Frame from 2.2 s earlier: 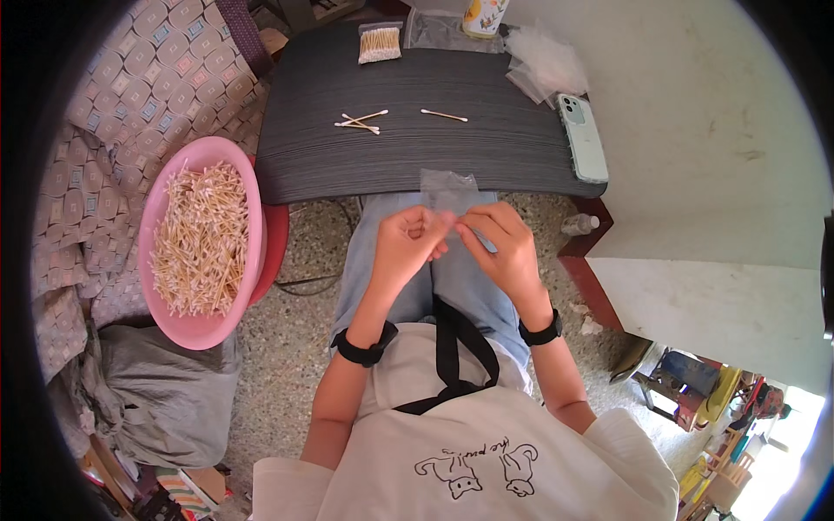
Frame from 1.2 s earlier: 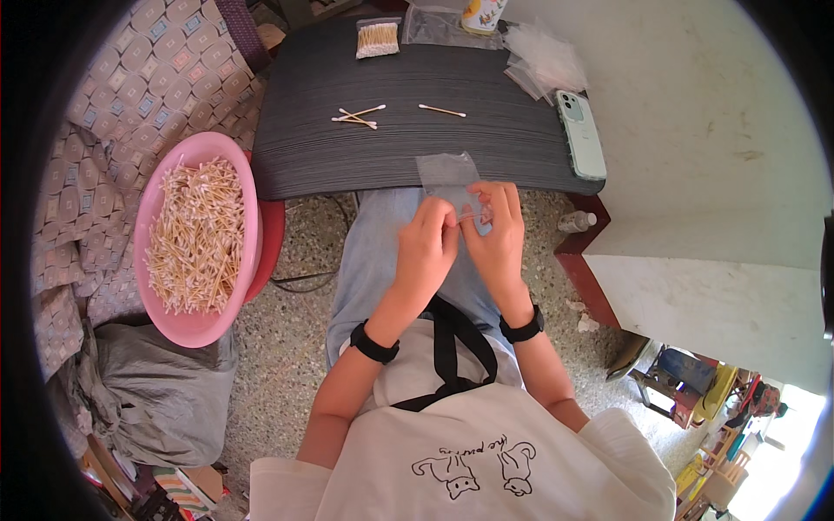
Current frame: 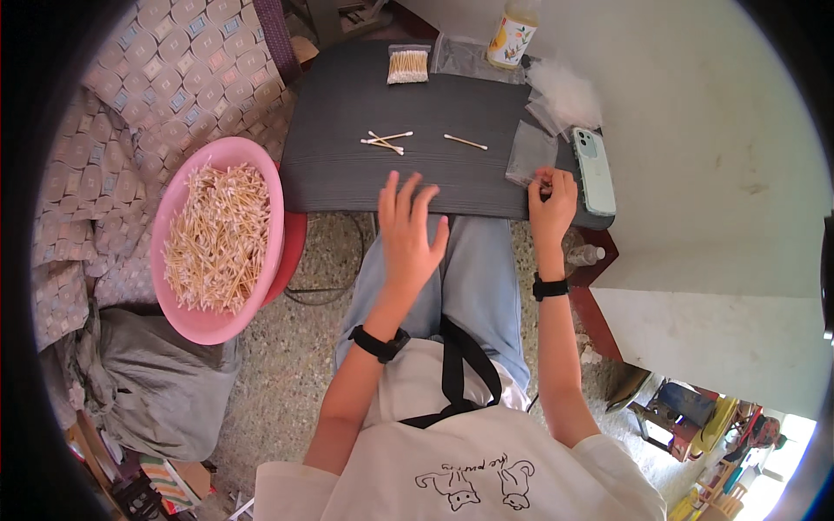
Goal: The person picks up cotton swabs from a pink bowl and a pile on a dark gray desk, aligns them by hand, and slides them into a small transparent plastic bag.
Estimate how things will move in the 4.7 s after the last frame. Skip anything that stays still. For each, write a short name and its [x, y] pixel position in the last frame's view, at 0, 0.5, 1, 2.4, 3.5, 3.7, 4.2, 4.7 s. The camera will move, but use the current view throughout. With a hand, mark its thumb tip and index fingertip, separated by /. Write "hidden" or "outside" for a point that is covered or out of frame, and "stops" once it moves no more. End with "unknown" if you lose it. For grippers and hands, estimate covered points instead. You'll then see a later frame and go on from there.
loose handful of cotton swabs: hidden hidden hidden [247, 189] [294, 99] [380, 96] [392, 115] [381, 117]
left hand: [445, 217]/[436, 194] [437, 219]/[426, 177] [438, 226]/[433, 185] [223, 203]/[240, 175] [277, 123]/[280, 95] [361, 107]/[368, 83] [380, 134]/[389, 100] [424, 167]/[429, 136]
right hand: [537, 181]/[540, 173] [537, 179]/[539, 171] [540, 186]/[543, 169] [538, 183]/[546, 171] [535, 183]/[542, 173] [531, 185]/[537, 176] [529, 184]/[535, 173] [503, 197]/[504, 171]

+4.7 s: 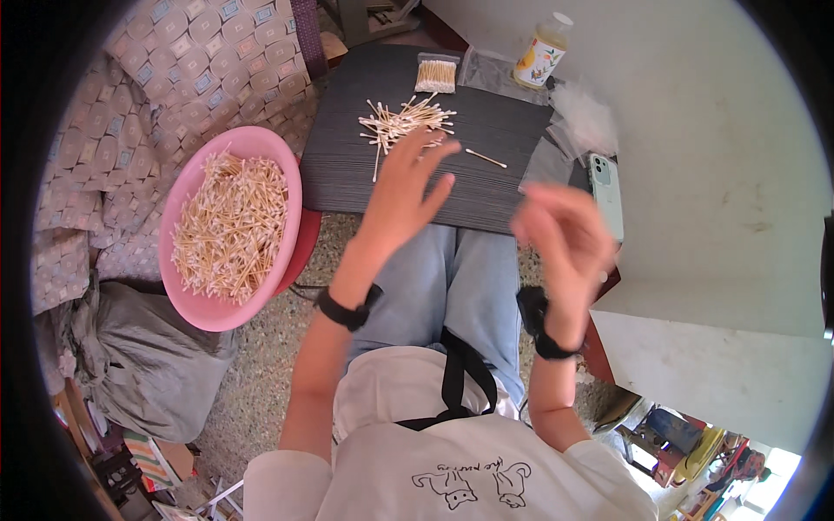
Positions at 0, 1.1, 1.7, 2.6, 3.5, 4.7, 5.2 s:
small aligned bundle of cotton swabs: hidden hidden hidden hidden [427, 144] [450, 178] [457, 168]
left hand: [447, 178]/[456, 149] outside unknown
right hand: [525, 220]/[529, 194] outside outside [501, 218]/[497, 190] [445, 150]/[444, 148] [454, 186]/[458, 156] [469, 184]/[469, 171]

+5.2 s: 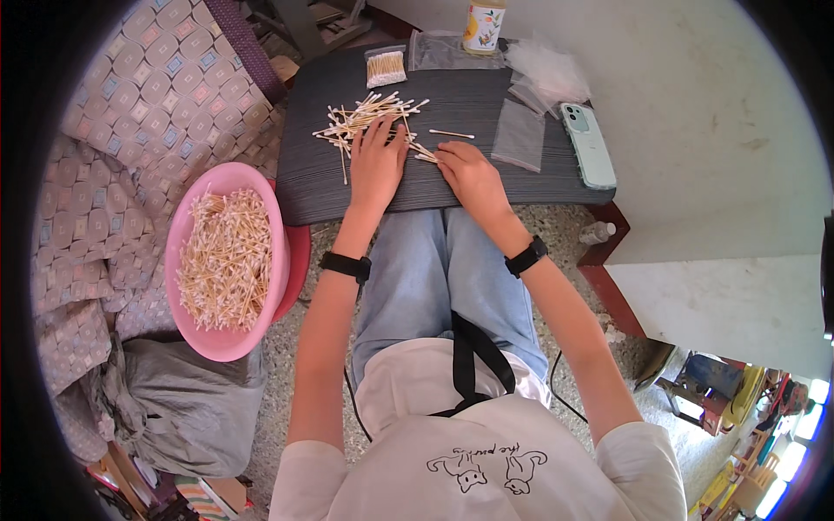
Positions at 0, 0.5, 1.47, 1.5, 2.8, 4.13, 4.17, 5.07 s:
small aligned bundle of cotton swabs: [425, 154] [423, 161] [426, 162] [426, 161] [427, 161] [433, 161] [433, 161] [440, 164]
left hand: [405, 144]/[402, 126] [396, 131]/[394, 126] [424, 183]/[417, 146] [423, 183]/[416, 146] [425, 182]/[415, 146] [418, 173]/[420, 142] [419, 174]/[420, 142] [429, 180]/[427, 147]
right hand: [441, 166]/[437, 153] [448, 167]/[444, 156] [434, 172]/[432, 140] [435, 173]/[434, 141] [438, 185]/[437, 151] [448, 169]/[446, 164] [449, 169]/[447, 164] [455, 167]/[454, 162]

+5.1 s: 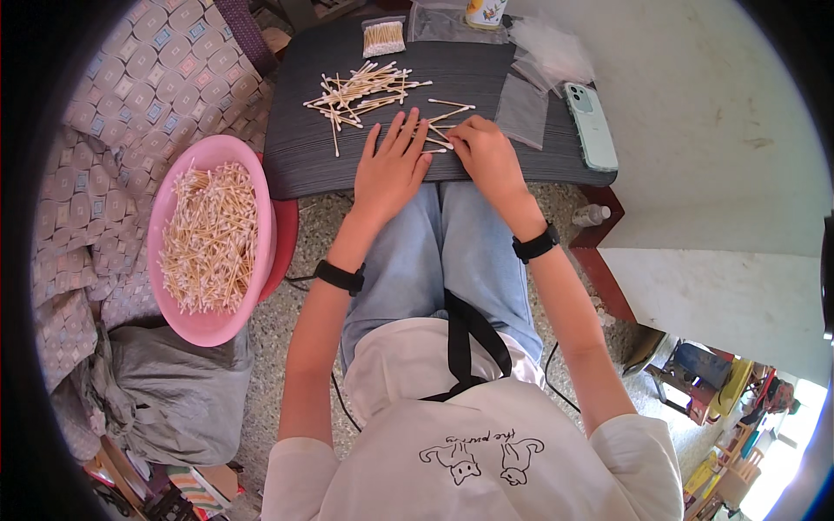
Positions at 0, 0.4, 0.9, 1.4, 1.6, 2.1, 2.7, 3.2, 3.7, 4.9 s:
left hand: [426, 153]/[425, 119] [431, 170]/[420, 132] [438, 155]/[418, 112] [436, 150]/[435, 115] [420, 148]/[411, 112] [415, 126]/[405, 93] [399, 134]/[403, 98] [406, 110]/[406, 92] [393, 103]/[401, 88] [425, 139]/[420, 132]
right hand: [453, 141]/[452, 136] [452, 149]/[447, 140] [455, 139]/[442, 114] [452, 130]/[435, 107] [452, 138]/[434, 117] [442, 120]/[437, 94] [434, 145]/[433, 111] [442, 126]/[434, 104] [441, 117]/[439, 92] [444, 136]/[440, 131]

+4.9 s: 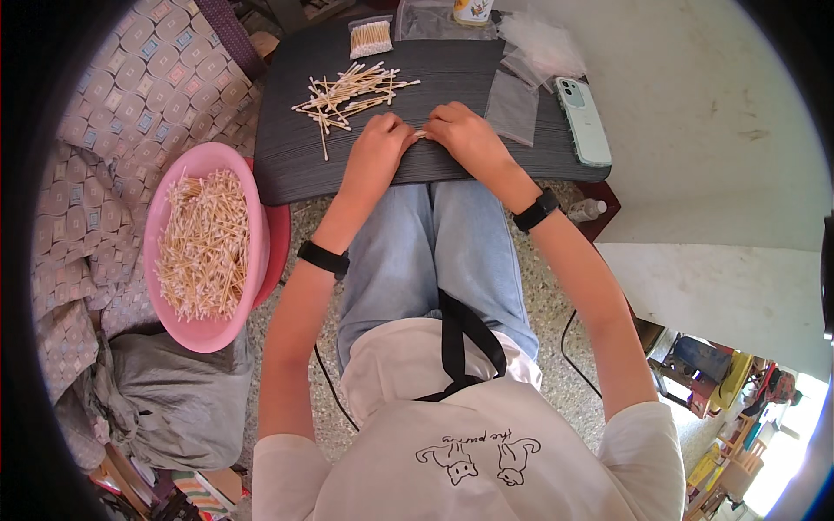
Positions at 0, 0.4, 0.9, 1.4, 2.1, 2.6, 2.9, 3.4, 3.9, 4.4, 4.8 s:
small transparent plastic bag: [511, 108] [511, 108] [511, 108] [511, 108] [511, 108] [511, 108] [503, 120] [466, 121] [457, 132] [460, 168] [456, 192]
small aligned bundle of cotton swabs: [420, 133] [417, 136] [420, 140] [430, 160] [461, 203] [521, 171] [532, 172] [498, 170] [487, 160] [477, 178] [466, 199]
left hand: [413, 139]/[409, 133] [410, 141]/[405, 132] [413, 144]/[409, 138] [418, 169]/[420, 161] [448, 204]/[461, 197] [488, 153]/[489, 133] [484, 154]/[485, 144] [467, 161]/[464, 157] [479, 171]/[475, 167] [459, 152]/[460, 133] [456, 192]/[454, 185]
right hand: [433, 136]/[429, 131] [432, 139]/[432, 136] [439, 148]/[430, 136] [446, 168]/[434, 151] [471, 214]/[462, 197] [532, 188]/[533, 179] [543, 186]/[544, 181] [509, 182]/[512, 180] [496, 168]/[498, 163] [489, 185]/[490, 181] [485, 196]/[484, 188]

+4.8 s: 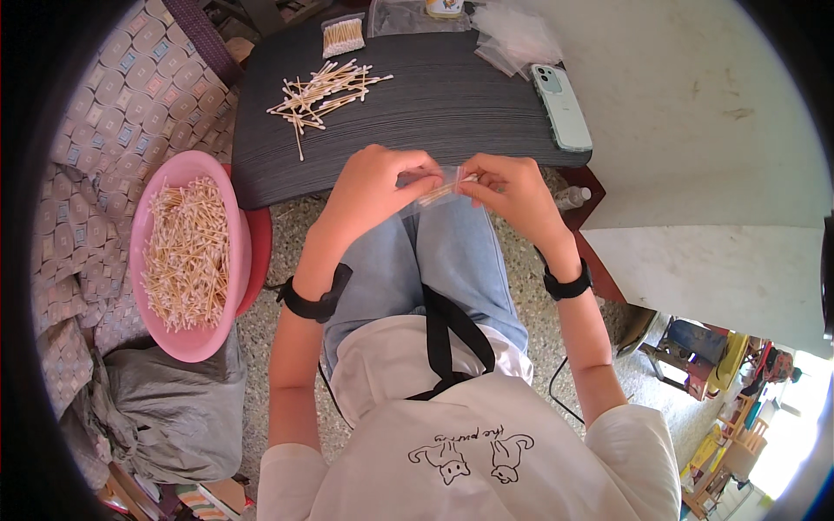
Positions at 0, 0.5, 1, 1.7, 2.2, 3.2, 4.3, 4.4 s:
small transparent plastic bag: [433, 184] [433, 182] [432, 186] [425, 183] [413, 183] [411, 182] [430, 154] [447, 132]
small aligned bundle of cotton swabs: [444, 190] [440, 198] [436, 208] [431, 204] [412, 201] [403, 203] [414, 182] [430, 153]
left hand: [433, 184]/[432, 177] [427, 178]/[430, 172] [435, 180]/[434, 174] [421, 180]/[417, 173] [417, 181]/[415, 174] [409, 180]/[410, 173] [389, 156]/[397, 146] [370, 143]/[377, 131]
right hand: [463, 186]/[462, 178] [466, 181]/[461, 175] [464, 186]/[448, 183] [456, 180]/[442, 182] [433, 190]/[427, 191] [410, 202]/[418, 206] [448, 160]/[448, 149] [464, 141]/[464, 133]

